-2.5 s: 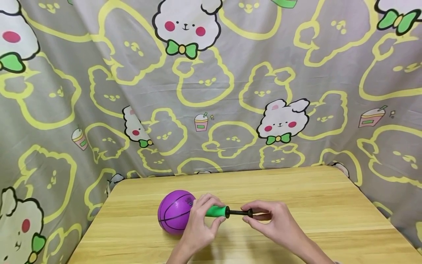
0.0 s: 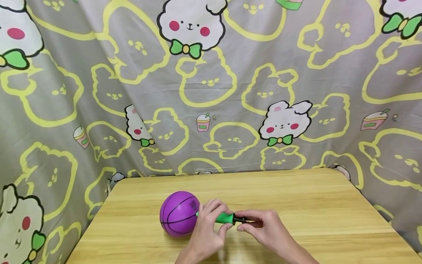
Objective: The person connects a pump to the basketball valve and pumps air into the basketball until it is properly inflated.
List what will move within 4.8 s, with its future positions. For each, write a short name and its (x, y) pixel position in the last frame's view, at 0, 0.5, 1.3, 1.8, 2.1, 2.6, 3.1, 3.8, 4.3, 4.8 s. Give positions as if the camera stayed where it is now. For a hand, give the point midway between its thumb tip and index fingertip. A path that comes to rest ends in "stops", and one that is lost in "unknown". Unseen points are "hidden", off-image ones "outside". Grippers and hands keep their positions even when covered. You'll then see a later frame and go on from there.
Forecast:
green and black hand pump: (227, 218) (224, 213) (219, 208) (220, 208) (219, 208) (222, 211) (224, 214) (228, 217) (222, 211) (220, 208)
left hand: (232, 223) (230, 218) (221, 211) (221, 211) (221, 212) (225, 215) (229, 219) (234, 222) (227, 215) (222, 212)
right hand: (237, 222) (243, 219) (258, 213) (261, 212) (255, 213) (247, 217) (240, 219) (240, 222) (249, 216) (260, 212)

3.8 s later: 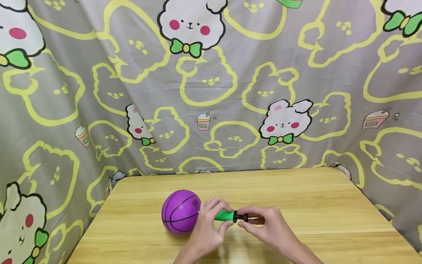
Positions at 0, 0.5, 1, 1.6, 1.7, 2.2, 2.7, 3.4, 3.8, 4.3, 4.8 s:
green and black hand pump: (228, 216) (222, 210) (220, 207) (221, 209) (222, 210) (224, 213) (228, 217) (226, 215) (223, 212) (220, 207) (219, 207)
left hand: (234, 221) (226, 214) (222, 210) (225, 212) (226, 213) (230, 218) (233, 222) (231, 219) (227, 215) (222, 210) (221, 210)
right hand: (239, 221) (249, 215) (260, 211) (255, 215) (253, 216) (244, 219) (238, 221) (241, 220) (245, 217) (255, 212) (257, 213)

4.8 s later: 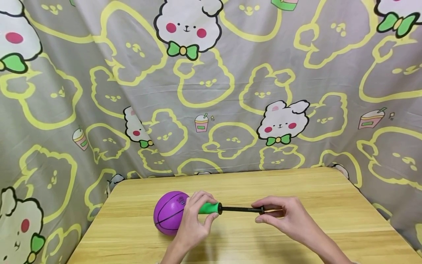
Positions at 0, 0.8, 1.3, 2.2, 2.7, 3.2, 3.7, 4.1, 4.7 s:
green and black hand pump: (217, 208) (221, 213) (224, 217) (225, 216) (221, 212) (217, 208) (218, 209) (218, 211) (221, 215)
left hand: (219, 211) (225, 218) (229, 222) (230, 221) (223, 215) (219, 211) (220, 212) (221, 214) (225, 219)
right hand: (256, 214) (244, 220) (237, 222) (240, 223) (248, 217) (255, 215) (257, 216) (251, 218) (240, 221)

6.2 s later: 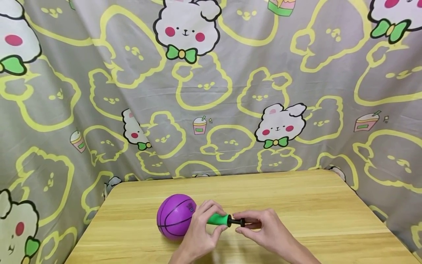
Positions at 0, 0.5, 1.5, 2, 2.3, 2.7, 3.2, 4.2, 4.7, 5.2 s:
green and black hand pump: (222, 220) (218, 215) (215, 211) (217, 214) (219, 216) (221, 218) (223, 221) (218, 214) (214, 211) (214, 211)
left hand: (228, 224) (222, 219) (217, 214) (221, 218) (224, 220) (226, 223) (229, 226) (221, 218) (216, 213) (217, 215)
right hand: (235, 225) (242, 220) (252, 217) (247, 221) (242, 223) (237, 224) (233, 225) (243, 220) (253, 216) (251, 217)

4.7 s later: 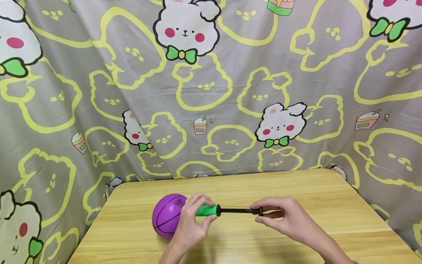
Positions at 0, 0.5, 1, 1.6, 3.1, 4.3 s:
green and black hand pump: (216, 210) (216, 211) (219, 215) (221, 217) (216, 212) (216, 212)
left hand: (217, 213) (218, 215) (222, 219) (226, 222) (219, 216) (219, 215)
right hand: (254, 215) (252, 216) (245, 221) (237, 223) (247, 217) (251, 217)

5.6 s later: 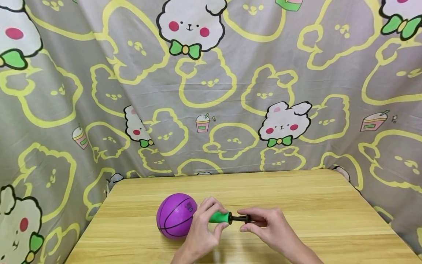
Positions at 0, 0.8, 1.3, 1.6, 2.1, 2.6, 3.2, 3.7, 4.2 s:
right hand: (240, 223) (239, 222) (251, 221) (261, 219) (262, 220) (249, 221) (239, 224) (238, 226) (247, 223)

